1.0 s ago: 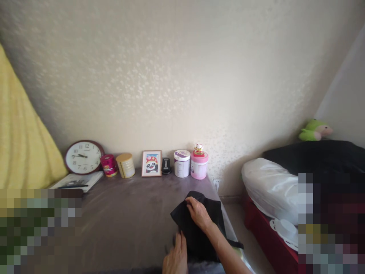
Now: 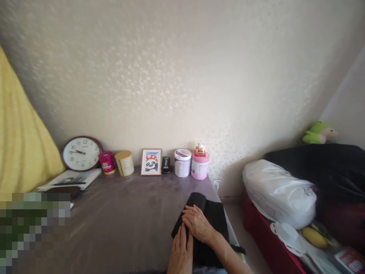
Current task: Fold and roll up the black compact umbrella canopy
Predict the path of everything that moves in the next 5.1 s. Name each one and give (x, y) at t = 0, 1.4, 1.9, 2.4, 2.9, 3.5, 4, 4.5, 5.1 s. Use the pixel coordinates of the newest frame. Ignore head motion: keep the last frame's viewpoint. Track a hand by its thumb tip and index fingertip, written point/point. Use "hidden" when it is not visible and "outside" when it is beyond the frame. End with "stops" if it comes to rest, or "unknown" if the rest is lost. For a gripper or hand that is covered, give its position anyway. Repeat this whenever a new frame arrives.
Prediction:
left hand: (182, 256)/(191, 230) (182, 272)/(187, 228) (182, 265)/(183, 228) (185, 252)/(189, 236) (181, 268)/(185, 229) (180, 266)/(184, 227) (181, 264)/(185, 227) (182, 265)/(184, 227) (182, 261)/(184, 232)
right hand: (185, 219)/(181, 222) (209, 211)/(208, 212) (189, 207)/(192, 210) (185, 208)/(182, 210) (181, 221)/(176, 224) (193, 193)/(191, 194) (218, 216)/(220, 215) (198, 205)/(196, 205) (186, 206)/(187, 201)

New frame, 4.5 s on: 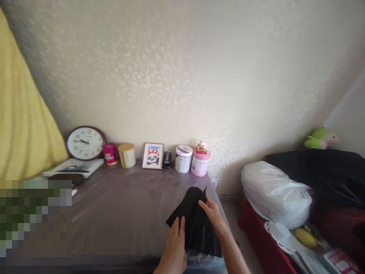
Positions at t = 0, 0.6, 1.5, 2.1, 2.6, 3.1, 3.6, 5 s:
left hand: (179, 253)/(182, 219) (179, 250)/(182, 224) (186, 240)/(189, 221) (183, 242)/(185, 217) (183, 240)/(186, 216) (183, 243)/(185, 215) (179, 250)/(183, 217) (182, 248)/(184, 221)
right hand: (198, 199)/(195, 199) (185, 200)/(187, 195) (181, 207)/(176, 206) (186, 197)/(182, 198) unknown

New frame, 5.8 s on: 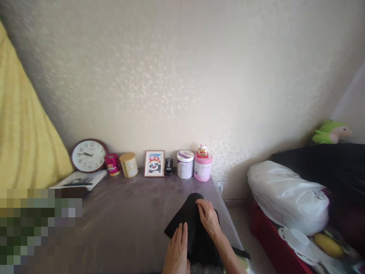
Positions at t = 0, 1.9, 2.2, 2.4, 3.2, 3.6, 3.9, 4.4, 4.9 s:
black compact umbrella: (194, 228) (199, 227) (203, 231) (203, 229) (204, 232) (202, 232) stops
left hand: (179, 265)/(185, 225) (184, 256)/(179, 224) (183, 261)/(180, 226) (184, 261)/(181, 226) (185, 265)/(182, 228) (184, 266)/(183, 229) (184, 266)/(183, 238) (187, 271)/(191, 233) (183, 273)/(190, 232)
right hand: (201, 205)/(195, 202) (205, 236)/(204, 237) unknown

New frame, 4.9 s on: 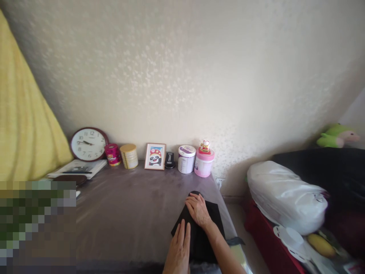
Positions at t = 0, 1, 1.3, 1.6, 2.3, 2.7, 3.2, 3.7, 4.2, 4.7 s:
left hand: (181, 264)/(188, 226) (180, 266)/(187, 225) (181, 267)/(187, 225) (181, 268)/(187, 225) (180, 262)/(181, 229) (182, 254)/(183, 227) (187, 255)/(185, 230) (189, 254)/(186, 224) (185, 263)/(186, 223) (183, 261)/(186, 222)
right hand: (188, 202)/(183, 205) (216, 218)/(215, 217) (215, 219)/(215, 214) (207, 213)/(205, 212) (186, 207)/(187, 202) (184, 209)/(181, 215) (183, 209)/(180, 217) (185, 215)/(180, 215) (190, 193)/(187, 193) (219, 208)/(218, 209)

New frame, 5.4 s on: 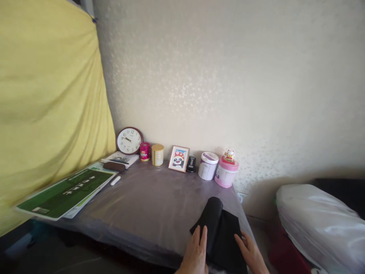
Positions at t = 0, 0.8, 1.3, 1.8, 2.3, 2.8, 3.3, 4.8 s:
left hand: (200, 269)/(204, 227) (198, 269)/(203, 231) (198, 266)/(202, 236) (199, 262)/(201, 233) (200, 258)/(204, 229) (197, 262)/(203, 229) (199, 259)/(204, 227) (196, 261)/(200, 229)
right hand: (235, 235)/(235, 234) (214, 207)/(212, 205) (206, 210)/(206, 205) (202, 211)/(200, 209) (202, 215)/(197, 214) (206, 206)/(201, 209) (236, 212)/(233, 211) (207, 208)/(208, 204)

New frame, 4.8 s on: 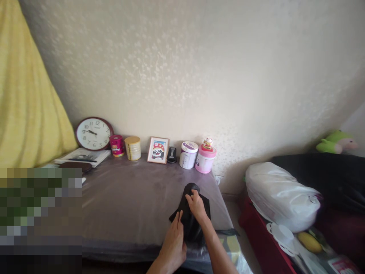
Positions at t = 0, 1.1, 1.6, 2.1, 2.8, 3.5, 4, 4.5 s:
left hand: (178, 246)/(182, 216) (185, 242)/(184, 214) (179, 243)/(183, 214) (177, 245)/(183, 213) (177, 242)/(182, 212) (177, 239)/(178, 210) stops
right hand: (188, 195)/(189, 191) (184, 198)/(180, 201) (185, 198)/(180, 199) (203, 189)/(202, 186) (206, 207)/(206, 205) (192, 195)/(194, 191) (178, 196)/(177, 192) (177, 199)/(174, 197)

